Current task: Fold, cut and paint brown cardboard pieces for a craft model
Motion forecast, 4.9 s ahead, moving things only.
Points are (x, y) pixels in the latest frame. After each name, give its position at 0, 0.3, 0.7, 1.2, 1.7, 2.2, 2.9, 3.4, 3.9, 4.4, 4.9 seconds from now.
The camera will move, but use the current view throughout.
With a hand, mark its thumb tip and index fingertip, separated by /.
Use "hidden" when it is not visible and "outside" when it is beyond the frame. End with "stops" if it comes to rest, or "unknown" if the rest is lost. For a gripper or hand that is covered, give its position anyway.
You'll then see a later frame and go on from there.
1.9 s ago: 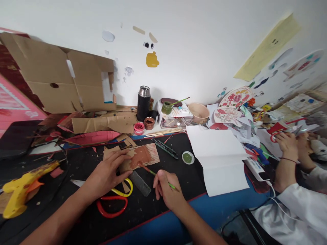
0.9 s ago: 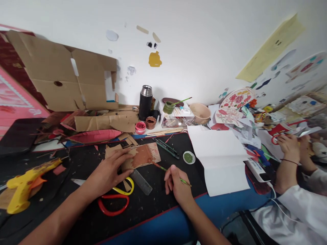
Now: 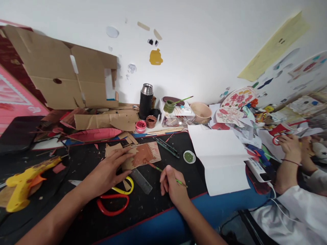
green-handled paintbrush with brown tip: (166, 174) (156, 177) (165, 171) (160, 166) (161, 164) (155, 164) (158, 158) (157, 158) (155, 158) (148, 161) (144, 163)
left hand: (132, 170)/(135, 155) (131, 169)/(135, 154) (131, 169)/(135, 154) (130, 168)/(132, 148) (130, 168)/(132, 148) (130, 168)/(131, 148) (129, 167)/(131, 147) (129, 167)/(131, 147) (127, 168)/(128, 149) stops
right hand: (168, 164)/(161, 181) (157, 169)/(151, 188) (167, 162)/(159, 177) (161, 158)/(155, 173) (163, 155)/(157, 170) (156, 156)/(151, 172) (158, 150)/(152, 164) (157, 151)/(151, 165) (155, 153)/(150, 167) (148, 155)/(144, 169) (144, 157)/(140, 172)

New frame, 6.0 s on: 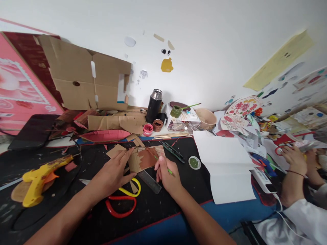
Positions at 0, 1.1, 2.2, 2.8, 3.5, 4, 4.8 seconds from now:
green-handled paintbrush with brown tip: (160, 163) (160, 167) (164, 166) (161, 171) (158, 170) (157, 171) (153, 167)
right hand: (161, 156)/(155, 170) (161, 161)/(153, 176) (167, 159)/(156, 168) (161, 167)/(151, 172) (162, 164)/(153, 178) (160, 164)/(153, 179) (155, 161)/(148, 175)

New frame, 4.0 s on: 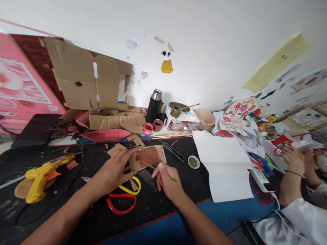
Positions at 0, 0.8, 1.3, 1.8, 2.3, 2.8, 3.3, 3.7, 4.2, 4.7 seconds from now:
green-handled paintbrush with brown tip: (157, 169) (152, 165) (152, 165) (152, 165) (152, 165) (157, 169) (160, 170) (163, 169) (163, 175) (166, 175)
right hand: (159, 162)/(152, 177) (155, 159)/(147, 173) (154, 160)/(147, 173) (153, 161)/(146, 173) (154, 159)/(148, 173) (161, 163)/(154, 179) (166, 162)/(157, 177) (169, 159)/(160, 174) (169, 166)/(162, 183) (172, 165)/(166, 183)

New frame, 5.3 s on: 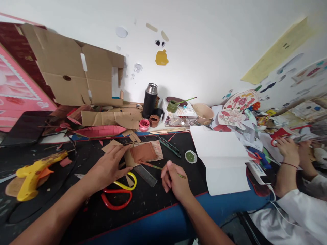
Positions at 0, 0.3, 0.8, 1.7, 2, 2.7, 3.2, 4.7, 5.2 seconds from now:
green-handled paintbrush with brown tip: (162, 169) (160, 169) (158, 166) (160, 170) (168, 169) (158, 174) (168, 172) (162, 172) (168, 172)
right hand: (169, 160)/(162, 177) (165, 159)/(158, 176) (164, 157)/(157, 173) (165, 162)/(159, 179) (174, 160)/(167, 176) (164, 165)/(157, 183) (174, 163)/(167, 179) (168, 164)/(162, 181) (175, 162)/(167, 178)

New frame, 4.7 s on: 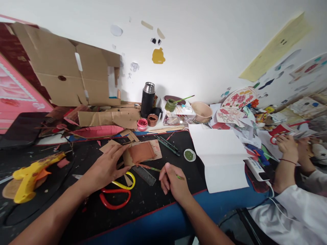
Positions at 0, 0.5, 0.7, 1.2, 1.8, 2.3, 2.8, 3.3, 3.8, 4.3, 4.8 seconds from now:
green-handled paintbrush with brown tip: (160, 171) (166, 170) (169, 169) (178, 165) (178, 166) (178, 167) (178, 167) (178, 166) (177, 166) stops
brown-painted cardboard piece: (138, 153) (139, 153) (139, 153) (139, 152) (117, 154) (125, 158) (128, 157) (128, 159) (129, 159) (131, 153) (131, 154)
left hand: (130, 164)/(130, 145) (130, 164)/(130, 145) (130, 164)/(130, 145) (129, 162)/(130, 142) (116, 167)/(107, 147) (125, 180)/(117, 156) (103, 160)/(131, 144) (119, 150)/(141, 146) (123, 149)/(140, 147) (130, 163)/(132, 146) (130, 163)/(131, 144)
right hand: (166, 162)/(160, 180) (173, 161)/(166, 177) (177, 159)/(169, 175) (187, 157)/(179, 170) (188, 159)/(179, 172) (188, 159)/(178, 172) (187, 160)/(178, 172) (187, 159)/(177, 171) (186, 159)/(177, 171) (187, 158)/(178, 170) (184, 157)/(176, 169)

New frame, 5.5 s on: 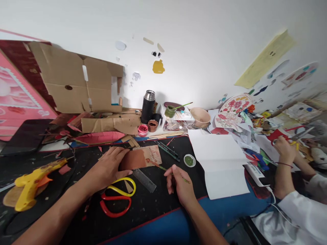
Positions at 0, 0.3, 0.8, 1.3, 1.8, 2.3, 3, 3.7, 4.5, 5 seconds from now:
green-handled paintbrush with brown tip: (170, 172) (165, 166) (165, 170) (166, 170) (162, 163) (159, 162) (164, 164) (167, 162) (163, 164) (165, 169)
right hand: (173, 164)/(165, 175) (167, 160)/(159, 170) (167, 162)/(161, 176) (169, 163)/(164, 176) (163, 157)/(158, 169) (160, 157)/(155, 169) (164, 159)/(161, 173) (171, 157)/(161, 164) (162, 158)/(161, 174) (166, 161)/(166, 179)

